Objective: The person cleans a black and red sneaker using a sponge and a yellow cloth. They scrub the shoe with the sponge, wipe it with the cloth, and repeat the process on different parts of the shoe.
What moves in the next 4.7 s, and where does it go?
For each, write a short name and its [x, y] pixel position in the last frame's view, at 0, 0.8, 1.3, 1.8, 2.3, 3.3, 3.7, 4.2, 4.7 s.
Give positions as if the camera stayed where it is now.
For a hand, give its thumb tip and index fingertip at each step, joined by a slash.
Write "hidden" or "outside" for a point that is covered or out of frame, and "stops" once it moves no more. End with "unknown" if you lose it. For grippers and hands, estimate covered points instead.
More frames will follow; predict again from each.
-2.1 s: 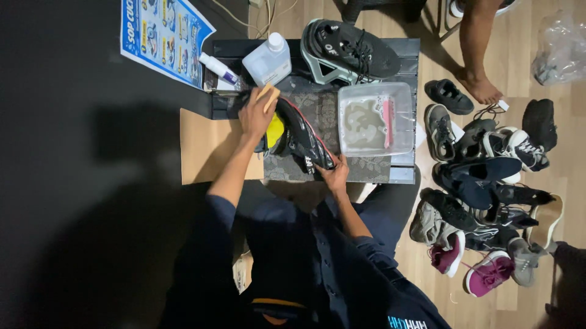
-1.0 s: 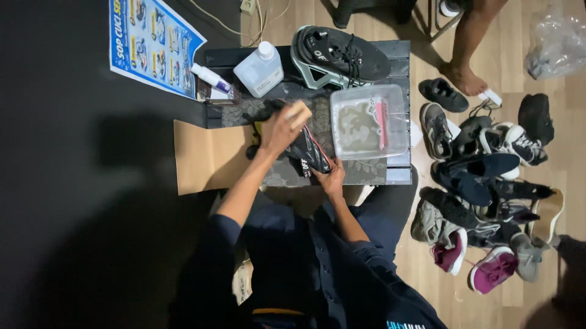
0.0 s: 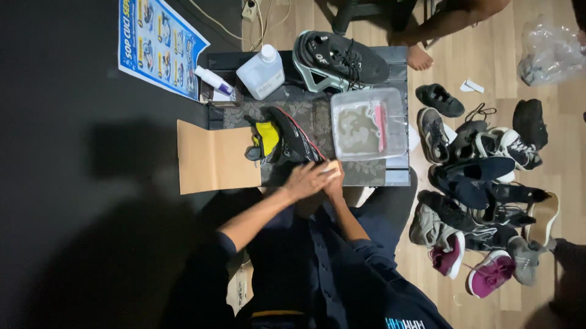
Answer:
tan block sponge brush: [331, 171] [323, 163] [286, 113] [310, 145] [330, 166] [322, 168] [318, 179] [232, 128] [235, 134]
left hand: [328, 181]/[338, 172] [326, 173]/[330, 161] [292, 122]/[291, 108] [316, 150]/[312, 137] [327, 178]/[336, 168] [325, 174]/[329, 164] [324, 183]/[322, 171] [238, 136]/[225, 119] [277, 152]/[272, 130]

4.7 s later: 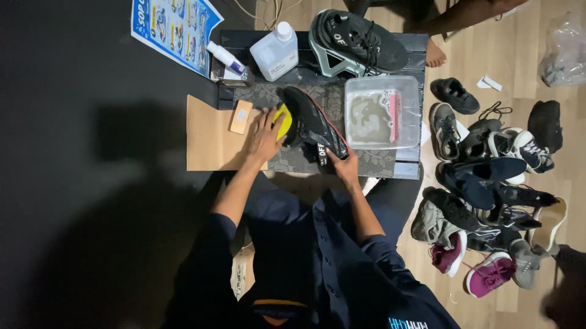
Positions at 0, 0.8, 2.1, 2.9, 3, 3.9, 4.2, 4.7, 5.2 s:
tan block sponge brush: [241, 117] [241, 117] [241, 117] [241, 117] [241, 117] [241, 117] [243, 120] [246, 126] [312, 138]
yellow and grey cloth: [282, 122] [329, 137] [306, 113] [311, 130] [311, 115] [322, 130] [267, 90] [265, 100] [265, 100]
left hand: [286, 138]/[282, 114] [328, 141]/[338, 133] [315, 124]/[300, 104] [309, 133]/[309, 119] [311, 119]/[308, 106] [316, 132]/[317, 129] [274, 92]/[259, 81] [253, 137]/[235, 117] [322, 153]/[301, 137]
right hand: [326, 152]/[331, 146] [333, 154]/[338, 145] [331, 155]/[335, 146] [335, 155]/[335, 141] [334, 155]/[335, 142] [331, 154]/[335, 146] [327, 153]/[335, 146] [319, 156]/[339, 138] [325, 162]/[347, 137]

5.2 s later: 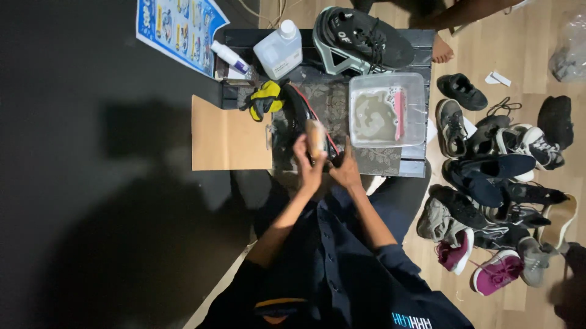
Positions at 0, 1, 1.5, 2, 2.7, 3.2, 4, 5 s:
black and red sneaker: [307, 121] [311, 124] [314, 118] [304, 127] [313, 118] [320, 117] [310, 120] [300, 112]
tan block sponge brush: [315, 138] [375, 114] [380, 105] [377, 113] [373, 119] [352, 90] [328, 92] [308, 157]
left hand: [325, 152]/[303, 136] [313, 148]/[307, 156] [312, 134]/[304, 129] [297, 131]/[286, 120] [314, 127]/[309, 133] [323, 126]/[316, 139] [312, 127]/[307, 134] [301, 126]/[302, 129]
right hand: [327, 161]/[351, 136] [365, 121]/[386, 110] [380, 118]/[383, 95] [370, 124]/[380, 103] [378, 126]/[384, 116] [352, 107]/[356, 76] [330, 105]/[331, 79] [316, 172]/[310, 151]

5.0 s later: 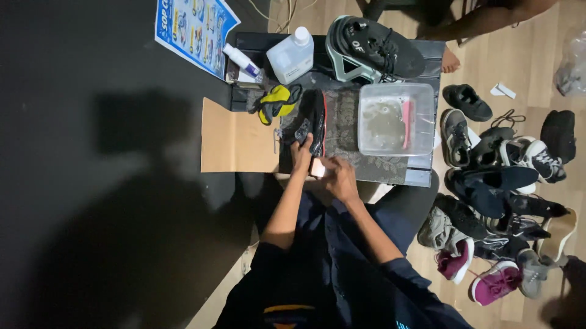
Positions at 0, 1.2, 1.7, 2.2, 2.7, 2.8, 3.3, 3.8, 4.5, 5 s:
black and red sneaker: [310, 122] [312, 129] [323, 124] [323, 130] [324, 135] [324, 136] [324, 140] [323, 140] [318, 131] [318, 133]
tan block sponge brush: [318, 168] [330, 170] [332, 149] [321, 150] [320, 165] [318, 166] [292, 146] [308, 101] [329, 137] [345, 162]
left hand: [311, 136]/[311, 139] [309, 140]/[308, 147] [321, 155]/[311, 152] [326, 148]/[316, 137] [323, 157]/[315, 144] [322, 159]/[314, 143] [286, 136]/[296, 132] [312, 105]/[307, 85] [333, 148]/[336, 133] [342, 173]/[355, 165]
right hand: [325, 183]/[319, 162] [336, 189]/[325, 166] [326, 162]/[343, 145] [318, 173]/[325, 155] [336, 181]/[342, 152] [338, 180]/[345, 152] [334, 177]/[346, 152] [331, 171]/[344, 152] [332, 171]/[344, 154] [337, 170]/[344, 164]

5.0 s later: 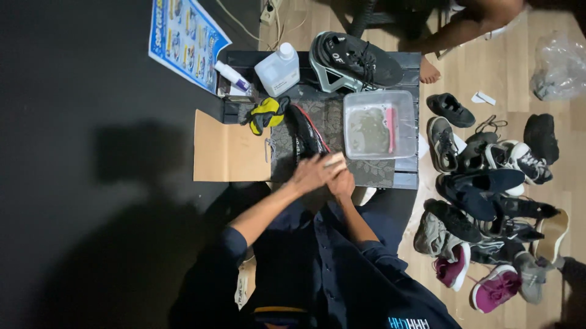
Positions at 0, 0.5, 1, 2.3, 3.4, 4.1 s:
black and red sneaker: [309, 137] [312, 142] [308, 139] [313, 146] [313, 149] [306, 142]
tan block sponge brush: [334, 162] [296, 104] [337, 169] [303, 111] [300, 116] [327, 171]
left hand: [332, 172]/[344, 164] [298, 113]/[293, 93] [325, 177]/[341, 161] [315, 116]/[296, 95] [312, 121]/[297, 102] [338, 181]/[326, 147]

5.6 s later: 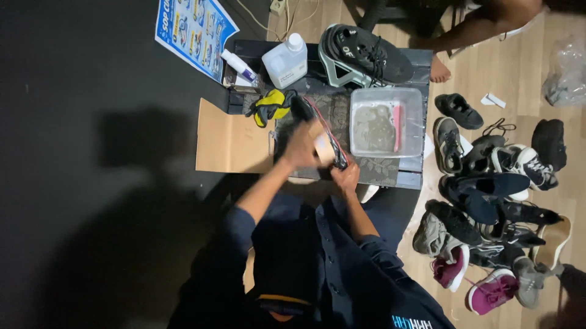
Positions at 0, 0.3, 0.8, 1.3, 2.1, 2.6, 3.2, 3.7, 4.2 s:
black and red sneaker: [319, 130] [319, 134] [317, 130] [327, 138] [319, 128] [325, 138] [326, 139] [316, 129] [323, 141]
tan block sponge brush: [322, 146] [297, 95] [336, 167] [324, 116] [338, 162] [320, 111] [308, 103] [341, 150] [314, 112]
left hand: [330, 161]/[329, 125] [311, 95]/[287, 83] [344, 182]/[342, 146] [337, 129]/[325, 97] [348, 176]/[346, 147] [331, 125]/[323, 99] [319, 111]/[301, 88] [346, 163]/[351, 148] [320, 119]/[327, 118]

